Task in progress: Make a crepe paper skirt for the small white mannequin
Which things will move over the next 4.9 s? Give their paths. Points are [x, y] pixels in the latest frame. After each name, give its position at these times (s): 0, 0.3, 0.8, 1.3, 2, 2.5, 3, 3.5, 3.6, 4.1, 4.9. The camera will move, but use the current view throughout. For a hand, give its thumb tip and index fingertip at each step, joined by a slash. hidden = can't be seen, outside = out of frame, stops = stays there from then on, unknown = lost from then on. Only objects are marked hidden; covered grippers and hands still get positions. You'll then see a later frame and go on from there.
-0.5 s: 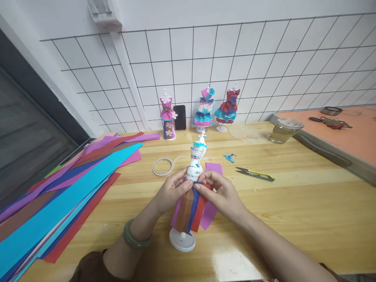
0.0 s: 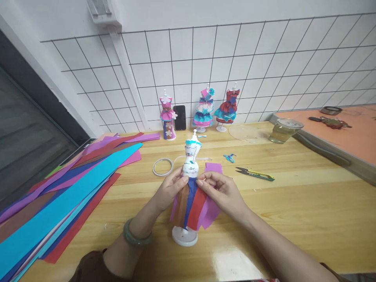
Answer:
small white mannequin: [190, 175] [189, 175] [192, 176] [193, 177] [196, 177] [196, 176] [193, 174] [186, 151] [185, 144] [178, 136] [179, 137]
purple and multicolored crepe paper skirt: [190, 205] [192, 207] [194, 210] [194, 209] [196, 209] [195, 209] [196, 206] [195, 178] [193, 170] [185, 165] [185, 165]
left hand: [189, 178]/[195, 166] [189, 177]/[195, 167] [191, 180]/[196, 165] [192, 181]/[198, 166] [193, 182]/[200, 166] [192, 182]/[199, 167] [192, 180]/[193, 162] [184, 155]/[179, 140] [183, 148]/[179, 134] [178, 141]/[174, 127] [178, 141]/[176, 126]
right hand: [199, 182]/[197, 183] [197, 187]/[195, 184] [197, 187]/[193, 186] [197, 184]/[199, 185] [197, 183]/[197, 173] [197, 184]/[198, 170] [197, 180]/[197, 168] [195, 158]/[198, 160] [191, 149]/[197, 158] [180, 146]/[181, 148] [184, 143]/[187, 144]

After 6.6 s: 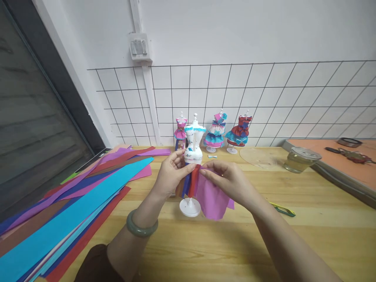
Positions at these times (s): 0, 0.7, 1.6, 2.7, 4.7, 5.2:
purple and multicolored crepe paper skirt: [207, 193] [213, 202] [211, 198] [213, 210] [196, 189] [197, 190]
left hand: [196, 165]/[190, 150] [197, 165]/[191, 150] [197, 165]/[191, 151] [200, 167]/[195, 153] [196, 164]/[180, 145] [196, 164]/[181, 145]

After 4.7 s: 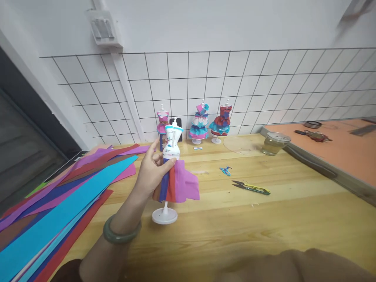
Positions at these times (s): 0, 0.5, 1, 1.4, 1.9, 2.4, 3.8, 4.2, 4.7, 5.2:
purple and multicolored crepe paper skirt: [178, 183] [179, 185] [179, 185] [182, 192] [184, 195] [184, 195] [189, 194] stops
left hand: [175, 158]/[159, 140] [176, 158]/[160, 141] [176, 157]/[161, 140] [177, 161]/[165, 138] [176, 161]/[164, 138] [175, 162]/[164, 138] [176, 164]/[169, 139] [177, 165]/[169, 140] [178, 167]/[177, 143] [176, 166]/[172, 140]

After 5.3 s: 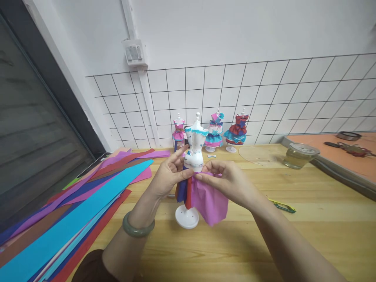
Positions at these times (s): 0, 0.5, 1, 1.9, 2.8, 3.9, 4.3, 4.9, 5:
left hand: [195, 171]/[190, 146] [199, 171]/[194, 151] [195, 169]/[190, 149] [193, 168]/[181, 141] [197, 171]/[186, 143] [193, 170]/[183, 144] [196, 172]/[185, 144] [200, 178]/[189, 145] [200, 177]/[189, 146]
right hand: [198, 174]/[202, 179] [198, 172]/[201, 176] [198, 176]/[197, 176] [201, 175]/[197, 180] [200, 174]/[202, 177] [202, 178]/[198, 185] [200, 176]/[200, 179] [201, 178]/[202, 177] [201, 177]/[201, 176]

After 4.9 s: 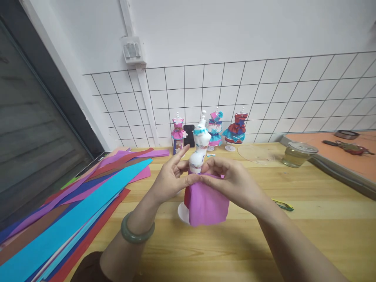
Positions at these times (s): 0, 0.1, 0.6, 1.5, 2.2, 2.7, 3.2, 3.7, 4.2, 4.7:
small white mannequin: [196, 166] [195, 165] [192, 162] [188, 160] [190, 161] [191, 162] [193, 162] [191, 160] [191, 161] [194, 163]
purple and multicolored crepe paper skirt: [207, 201] [207, 200] [203, 195] [201, 195] [200, 198] [200, 197] [202, 195] [203, 198] [202, 203] [205, 204]
left hand: [198, 177]/[188, 144] [199, 176]/[188, 145] [193, 170]/[184, 142] [187, 169]/[181, 142] [190, 173]/[183, 142] [191, 175]/[184, 142] [196, 171]/[193, 148] [193, 168]/[192, 149] [192, 171]/[190, 148] [195, 175]/[195, 152]
right hand: [200, 177]/[201, 176] [200, 176]/[200, 175] [200, 174]/[199, 176] [198, 181]/[195, 178] [196, 179]/[190, 178] [196, 176]/[195, 177] [198, 173]/[198, 171] [199, 174]/[194, 178] [199, 177]/[198, 182] [200, 175]/[200, 179]

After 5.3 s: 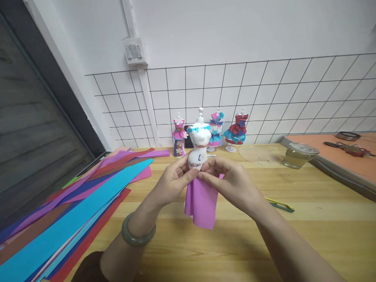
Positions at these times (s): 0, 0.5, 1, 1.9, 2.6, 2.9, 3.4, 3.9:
left hand: [200, 171]/[204, 152] [194, 165]/[197, 147] [195, 165]/[201, 149] [196, 165]/[198, 146] [200, 170]/[197, 147] [196, 168]/[193, 145] stops

